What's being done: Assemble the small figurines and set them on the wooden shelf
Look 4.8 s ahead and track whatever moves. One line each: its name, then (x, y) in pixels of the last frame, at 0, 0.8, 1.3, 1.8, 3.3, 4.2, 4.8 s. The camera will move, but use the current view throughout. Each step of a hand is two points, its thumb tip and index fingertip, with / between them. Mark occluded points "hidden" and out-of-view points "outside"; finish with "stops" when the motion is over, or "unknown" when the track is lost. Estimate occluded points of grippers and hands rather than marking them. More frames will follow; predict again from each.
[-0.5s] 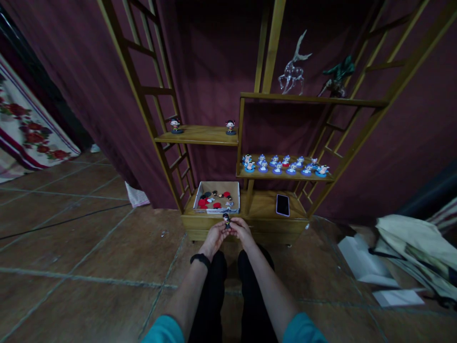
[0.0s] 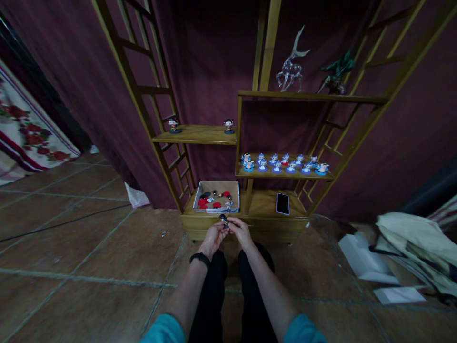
black-haired doll figurine on a dark base: (224, 222) (225, 220) (227, 219) (231, 219) (231, 222) (234, 223) (236, 222)

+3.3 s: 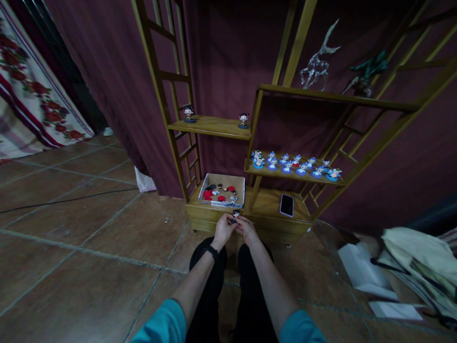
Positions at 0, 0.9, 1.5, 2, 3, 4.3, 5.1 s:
black-haired doll figurine on a dark base: (235, 216) (238, 218) (241, 217) (238, 214) (231, 211) (233, 121) (239, 128)
left hand: (237, 225)/(234, 220) (235, 227)/(237, 223) (234, 225)/(239, 221) (234, 223)/(237, 219) (234, 219)/(232, 214) (243, 126)/(234, 125) (245, 131)/(237, 130)

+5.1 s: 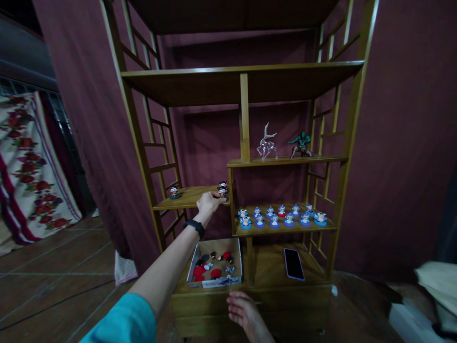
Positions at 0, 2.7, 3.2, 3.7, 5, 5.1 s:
small dark doll figurine: hidden (218, 257) (233, 252) stops
left hand: (226, 198)/(220, 198) (205, 253)/(205, 250) unknown
right hand: (236, 300)/(233, 295) (220, 256)/(218, 260) (234, 246)/(231, 248) stops

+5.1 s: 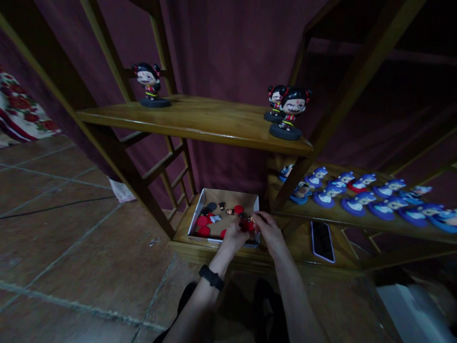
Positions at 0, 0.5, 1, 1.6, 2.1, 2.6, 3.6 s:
red round base: hidden (226, 217) (241, 226) (239, 223) (229, 232) stops
black-haired doll figurine: (206, 212) (206, 212) (206, 212) (206, 212) (206, 212) (202, 212) (191, 212)
left hand: (253, 234)/(251, 222) (222, 217)/(227, 216) (245, 224)/(245, 226) (244, 229)/(244, 225) (222, 221)/(224, 214) (211, 213)/(213, 212) (193, 210)/(190, 207)
right hand: (255, 216)/(252, 215) (257, 222)/(254, 220) (254, 220)/(254, 218) (249, 222)/(248, 219) (250, 222)/(248, 218) (254, 220)/(252, 215) (232, 218)/(228, 216)

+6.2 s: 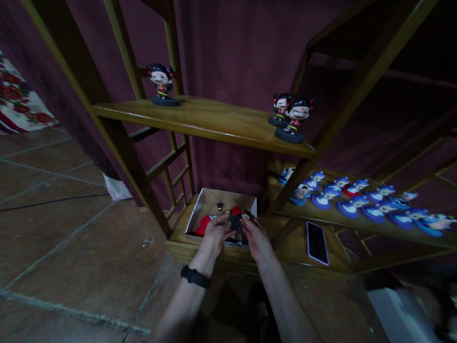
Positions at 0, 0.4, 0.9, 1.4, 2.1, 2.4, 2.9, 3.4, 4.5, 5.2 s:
left hand: (233, 223)/(230, 216) (239, 222)/(236, 218) (240, 224)/(237, 219) (240, 223)/(236, 219) (239, 223)/(236, 219) (238, 222)/(234, 218) (240, 222)/(237, 218) (241, 222)/(236, 217) (242, 229)/(245, 219) (243, 229)/(247, 223)

